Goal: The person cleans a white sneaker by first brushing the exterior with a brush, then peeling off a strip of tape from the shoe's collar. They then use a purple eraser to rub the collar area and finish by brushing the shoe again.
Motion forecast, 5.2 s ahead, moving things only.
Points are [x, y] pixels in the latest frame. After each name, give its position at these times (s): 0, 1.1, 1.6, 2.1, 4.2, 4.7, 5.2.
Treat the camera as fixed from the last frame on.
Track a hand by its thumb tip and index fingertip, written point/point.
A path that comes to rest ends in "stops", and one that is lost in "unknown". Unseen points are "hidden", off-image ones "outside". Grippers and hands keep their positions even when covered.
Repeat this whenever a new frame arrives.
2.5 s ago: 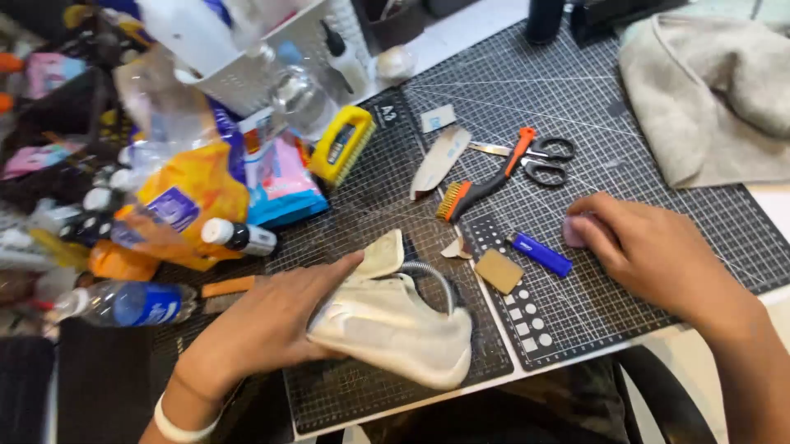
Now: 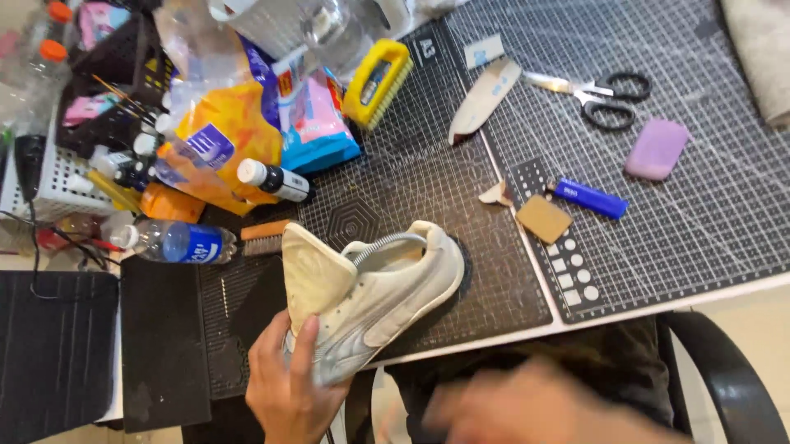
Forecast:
white sneaker with silver stripe: [370, 306] [413, 301] [398, 286] [397, 262] hidden hidden [413, 196]
left hand: [355, 344]/[307, 322] [405, 358]/[458, 299] [418, 358]/[421, 355] [465, 356]/[423, 308] unknown
right hand: [485, 372]/[492, 376] [479, 390]/[472, 372] unknown

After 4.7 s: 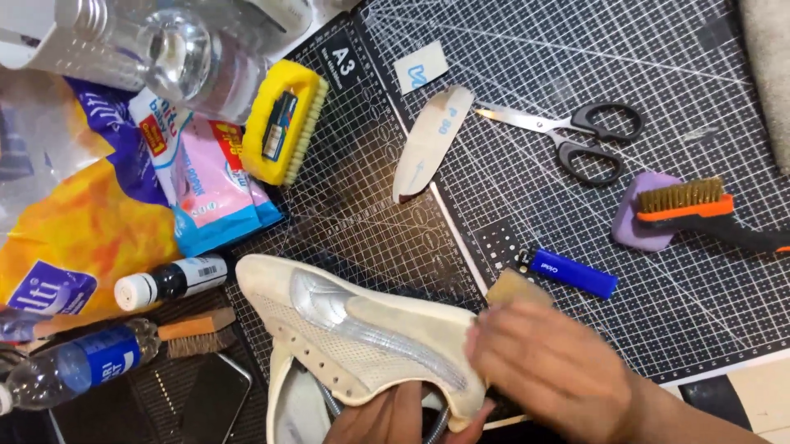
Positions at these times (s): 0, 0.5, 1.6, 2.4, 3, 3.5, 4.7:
white sneaker with silver stripe: hidden [362, 345] [377, 386] outside hidden outside outside
small folded scrap of sandpaper: hidden hidden [571, 329] [472, 383] outside outside outside
right hand: [495, 391]/[467, 353] [505, 382]/[474, 351] [627, 379]/[605, 368] outside outside outside outside

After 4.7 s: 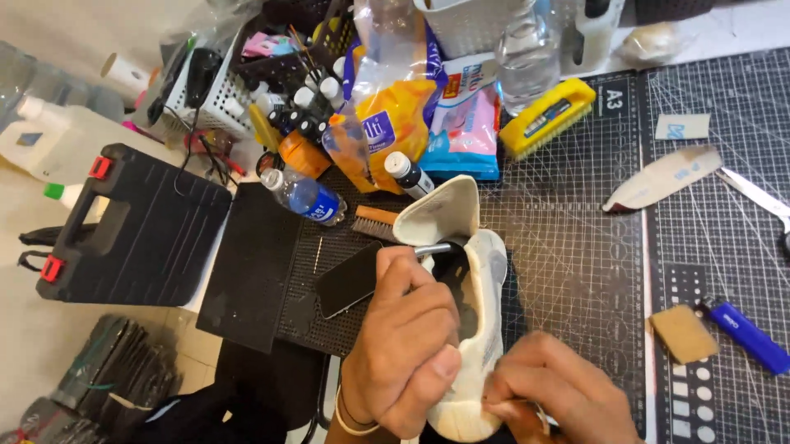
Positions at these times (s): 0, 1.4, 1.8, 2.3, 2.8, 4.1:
white sneaker with silver stripe: [469, 314] [488, 314] [502, 328] [515, 329] [510, 321] [556, 290]
small folded scrap of sandpaper: [543, 417] hidden hidden [562, 404] [575, 409] [612, 402]
left hand: [454, 357]/[438, 367] [456, 420]/[461, 367] [473, 425]/[469, 371] [499, 424]/[479, 378] [473, 389]/[461, 370] [606, 367]/[575, 378]
right hand: [485, 394]/[487, 406] [517, 392]/[510, 391] [524, 394]/[518, 395] [537, 394]/[524, 387] [538, 402]/[524, 393] [593, 393]/[592, 391]

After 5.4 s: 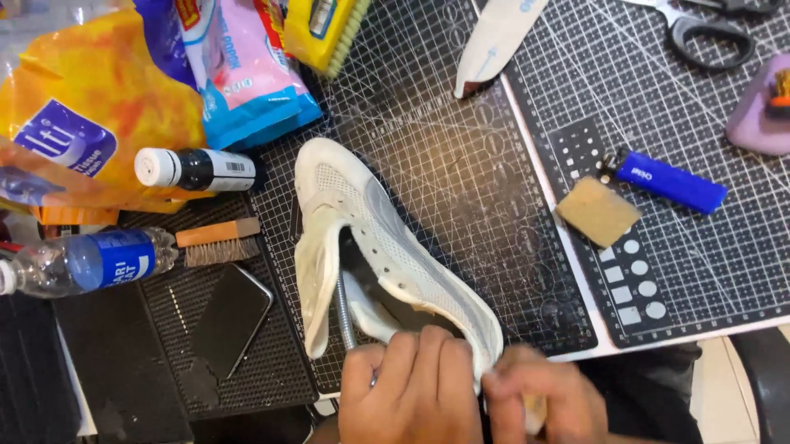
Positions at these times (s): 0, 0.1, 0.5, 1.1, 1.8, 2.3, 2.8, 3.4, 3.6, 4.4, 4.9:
white sneaker with silver stripe: [389, 265] [389, 263] [388, 296] [419, 388] [415, 287] [400, 240] [382, 236] [391, 235] [399, 241] [400, 263] [408, 271]
small folded scrap of sandpaper: [533, 411] [538, 397] [573, 433] outside [531, 401] [508, 339] [489, 347] [491, 343] hidden hidden hidden
left hand: [475, 362]/[462, 383] [462, 350]/[459, 380] [529, 440]/[543, 428] outside [510, 386]/[489, 386] [475, 340]/[478, 365] [454, 339]/[469, 368] [460, 339]/[469, 364] [460, 336]/[473, 371] [465, 360]/[474, 371] [470, 367]/[479, 378]
right hand: [496, 358]/[497, 377] [495, 349]/[498, 367] [566, 430]/[584, 409] outside [528, 409]/[512, 378] [522, 348]/[507, 340] [484, 340]/[476, 340] [490, 336]/[488, 337] [505, 348]/[494, 343] [493, 357]/[484, 364] [505, 371]/[494, 362]

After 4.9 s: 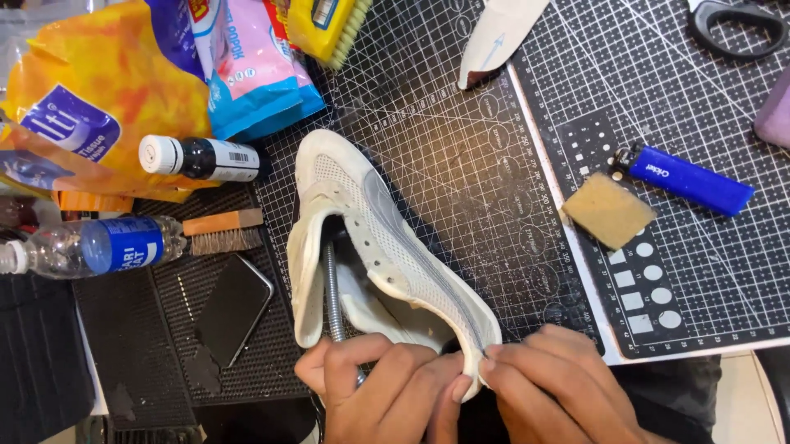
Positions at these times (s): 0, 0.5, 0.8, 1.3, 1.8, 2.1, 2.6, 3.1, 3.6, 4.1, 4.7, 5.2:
white sneaker with silver stripe: [385, 259] [407, 250] [399, 259] [398, 262] [404, 265] [411, 253] [424, 250] [424, 253] [408, 257] [403, 257] [416, 262] [428, 255]
left hand: [448, 364]/[463, 377] [461, 356]/[474, 379] [462, 364]/[474, 375] [463, 372]/[471, 377] [465, 361]/[476, 380] [469, 361]/[479, 376] [483, 351]/[485, 371] [484, 354]/[486, 367] [472, 356]/[478, 374] [467, 359]/[473, 377] [473, 354]/[476, 371] [482, 360]/[487, 374]
right hand: [493, 371]/[482, 362] [503, 385]/[488, 365] [502, 380]/[487, 372] [499, 387]/[487, 384] [506, 372]/[489, 352] [508, 386]/[495, 362] [512, 383]/[500, 362] [513, 373]/[503, 364] [516, 362]/[498, 353] [505, 357]/[490, 353] [511, 367]/[500, 357] [510, 377]/[497, 368]

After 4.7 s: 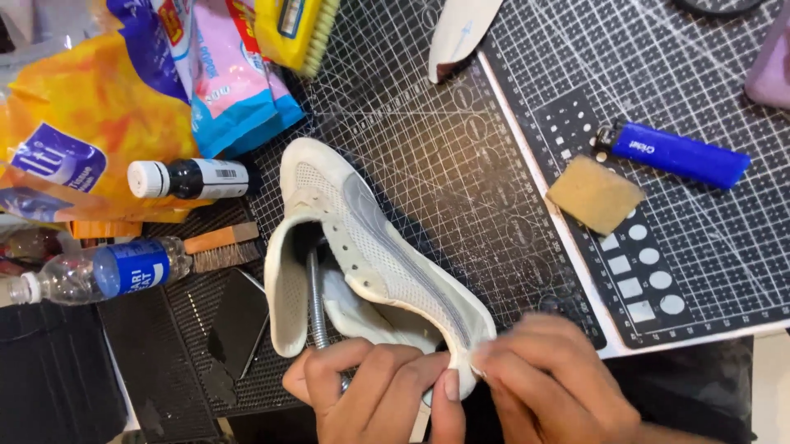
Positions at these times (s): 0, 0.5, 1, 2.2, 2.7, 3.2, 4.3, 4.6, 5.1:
white sneaker with silver stripe: [373, 265] [381, 257] [373, 274] [375, 337] [352, 368] [353, 378] [361, 380] [368, 386] [387, 409]
small folded scrap of sandpaper: hidden hidden hidden [527, 398] hidden hidden [508, 434] [510, 441] hidden
left hand: [441, 356]/[451, 372] [451, 361]/[463, 375] [452, 376]/[456, 375] [464, 408]/[452, 427] [446, 420]/outside [446, 424]/outside [453, 424]/outside [451, 427]/outside outside
right hand: [490, 367]/[480, 357] [489, 377]/[478, 368] [495, 402]/[480, 386] [529, 404]/[515, 400] [511, 440]/[500, 429] outside/[506, 432] outside/[508, 430] outside/[514, 443] outside

